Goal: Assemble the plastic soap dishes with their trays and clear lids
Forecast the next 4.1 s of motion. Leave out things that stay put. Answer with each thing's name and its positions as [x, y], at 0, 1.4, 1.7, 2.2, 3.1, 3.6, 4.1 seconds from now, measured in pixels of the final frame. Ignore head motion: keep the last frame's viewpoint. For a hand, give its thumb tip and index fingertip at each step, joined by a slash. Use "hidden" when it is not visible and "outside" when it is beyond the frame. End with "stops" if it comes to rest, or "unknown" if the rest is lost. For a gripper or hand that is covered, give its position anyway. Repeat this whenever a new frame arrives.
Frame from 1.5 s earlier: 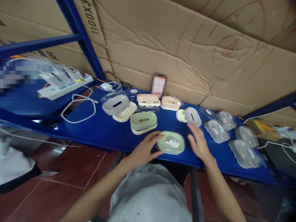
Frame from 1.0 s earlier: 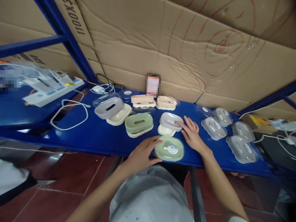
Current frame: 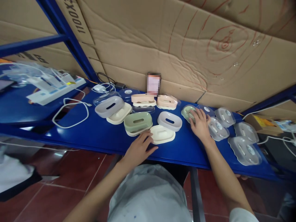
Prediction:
lavender slotted soap tray: [170, 121] [164, 137] stops
clear lid with sticker: [171, 100] [170, 100] [171, 121] [163, 136] stops
left hand: [157, 146]/[155, 143] [156, 147]/[156, 142] [155, 147]/[155, 132] [156, 147]/[157, 134] stops
right hand: [191, 118]/[190, 111] [172, 101]/[172, 97] [177, 132]/[176, 121] [171, 150]/[167, 140] [190, 120]/[195, 112] [193, 124]/[198, 115] [193, 124]/[201, 114]

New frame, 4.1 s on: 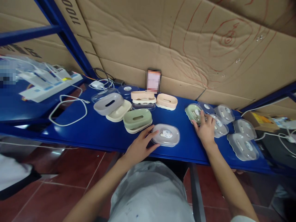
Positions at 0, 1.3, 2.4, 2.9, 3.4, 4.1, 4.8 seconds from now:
green slotted soap tray: [195, 113] [195, 113] [194, 107] stops
clear lid with sticker: [195, 112] [195, 112] [195, 106] stops
lavender slotted soap tray: [166, 135] [166, 136] [170, 129] [188, 116] stops
clear lid with sticker: [166, 134] [166, 134] [171, 127] [188, 115] stops
green slotted soap tray: [138, 118] [138, 118] [138, 118] [147, 124] [152, 130] [161, 140] [162, 140]
cream soap dish base: [138, 128] [138, 128] [138, 128] [149, 132] [152, 140] hidden hidden
clear lid with sticker: [143, 106] [143, 106] [143, 106] [143, 106] [143, 106] [143, 106] [166, 132]
left hand: [157, 144]/[159, 132] [158, 144]/[159, 132] [155, 140]/[156, 128] [143, 136]/[146, 128] [146, 140]/[147, 131] [145, 130]/[149, 121] [157, 140]/[157, 134]
right hand: [193, 121]/[201, 111] [193, 120]/[199, 112] [174, 140]/[171, 128] [168, 122]/[161, 114] [159, 142]/[152, 134] [168, 153]/[163, 142] [168, 152]/[175, 134]

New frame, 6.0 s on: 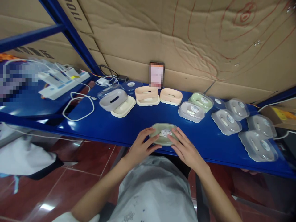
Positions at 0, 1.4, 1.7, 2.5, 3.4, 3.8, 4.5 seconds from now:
green slotted soap tray: [164, 134] [207, 135] stops
clear lid with sticker: [164, 133] [208, 134] stops
peach slotted soap tray: [147, 93] [145, 96] [154, 121] [159, 129] [161, 129] [162, 130] [174, 136]
cream soap dish base: [148, 101] [153, 129] [151, 132] hidden hidden hidden hidden
clear lid with sticker: [130, 86] [130, 86] [130, 86] [137, 88] [162, 127] [163, 128] [174, 134]
left hand: [160, 146]/[160, 137] [149, 137]/[152, 133] [147, 135]/[148, 124] [147, 92]/[146, 86] [158, 139]/[165, 126] [158, 139]/[166, 129] [166, 118]/[174, 110]
right hand: [172, 148]/[168, 136] [151, 103]/[148, 99] [160, 129]/[155, 123] [164, 141]/[160, 134] [166, 139]/[166, 126] [167, 140]/[170, 128] [176, 147]/[180, 139]

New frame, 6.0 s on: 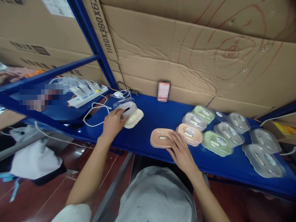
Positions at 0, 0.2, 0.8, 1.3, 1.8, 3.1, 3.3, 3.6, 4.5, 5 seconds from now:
peach slotted soap tray: [162, 138] [162, 138] [164, 138] [164, 136] [163, 136] [167, 117] stops
clear lid with sticker: [123, 103] [123, 104] [152, 116] [165, 134] [163, 133] [167, 115] stops
lavender slotted soap tray: [127, 110] [129, 110] [127, 111] [127, 111] [127, 111] [149, 133] [157, 138] [162, 139] [164, 142] [168, 145]
cream soap dish base: [134, 119] [134, 119] [134, 119] [134, 119] [134, 119] [149, 142] [156, 149] [161, 149] hidden hidden
left hand: [127, 116]/[126, 110] [125, 112]/[124, 108] [143, 124]/[145, 116] [158, 145]/[161, 136] [157, 142]/[159, 135] [142, 142]/[144, 135] [148, 147]/[152, 141] [153, 150]/[157, 142] [156, 153]/[158, 147] [161, 155]/[164, 144]
right hand: [169, 148]/[165, 138] [168, 148]/[165, 137] [171, 149]/[175, 131] [173, 148]/[170, 135] [171, 146]/[166, 135] [162, 148]/[161, 133] [166, 151]/[163, 138] [171, 152]/[166, 141] [170, 155]/[167, 147] [219, 109]/[218, 109]

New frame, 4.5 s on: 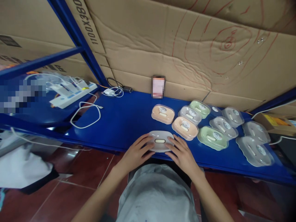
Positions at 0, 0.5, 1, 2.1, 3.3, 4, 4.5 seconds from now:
peach slotted soap tray: [163, 114] [163, 114] [163, 114] [163, 114] [163, 114] [161, 113] [167, 101]
clear lid with sticker: [163, 112] [163, 112] [163, 112] [163, 112] [163, 112] [162, 111] [168, 101]
lavender slotted soap tray: [160, 141] [165, 144] [166, 143] [163, 143] [145, 127] [145, 126] [143, 110]
clear lid with sticker: [215, 110] [215, 110] [218, 105] [163, 141] [145, 124] [144, 124] [143, 107]
left hand: [153, 151]/[155, 146] [158, 153]/[161, 142] [158, 153]/[162, 143] [158, 153]/[156, 144] [142, 124]/[143, 118] [144, 130]/[143, 117] [140, 106]/[139, 103]
right hand: [167, 153]/[164, 145] [214, 104]/[214, 104] [216, 105]/[221, 102] [171, 155]/[169, 144] [158, 101]/[157, 95] [162, 120]/[159, 105] [169, 109]/[166, 107]

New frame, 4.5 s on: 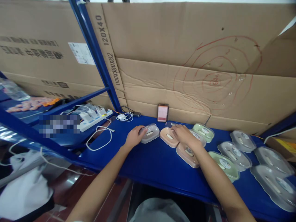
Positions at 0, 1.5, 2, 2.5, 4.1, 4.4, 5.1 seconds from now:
green slotted soap tray: [203, 133] [203, 133] [203, 133] [203, 133] [203, 133] [203, 133] [199, 125]
clear lid with sticker: [203, 132] [203, 132] [203, 132] [203, 132] [207, 128] [215, 122] [214, 124]
lavender slotted soap tray: [197, 138] [197, 138] [197, 138] [187, 134] [192, 134] stops
clear lid with sticker: [197, 137] hidden [187, 128] [190, 128] hidden hidden hidden
peach slotted soap tray: [188, 155] [188, 155] [188, 157] [188, 158] [179, 146] stops
clear lid with sticker: [149, 131] [149, 122] stops
left hand: [147, 130]/[146, 127] [161, 143]/[164, 139] [183, 159]/[186, 149] [186, 171]/[189, 164] [185, 165]/[186, 160] [184, 162]/[186, 160] [186, 166]/[185, 162]

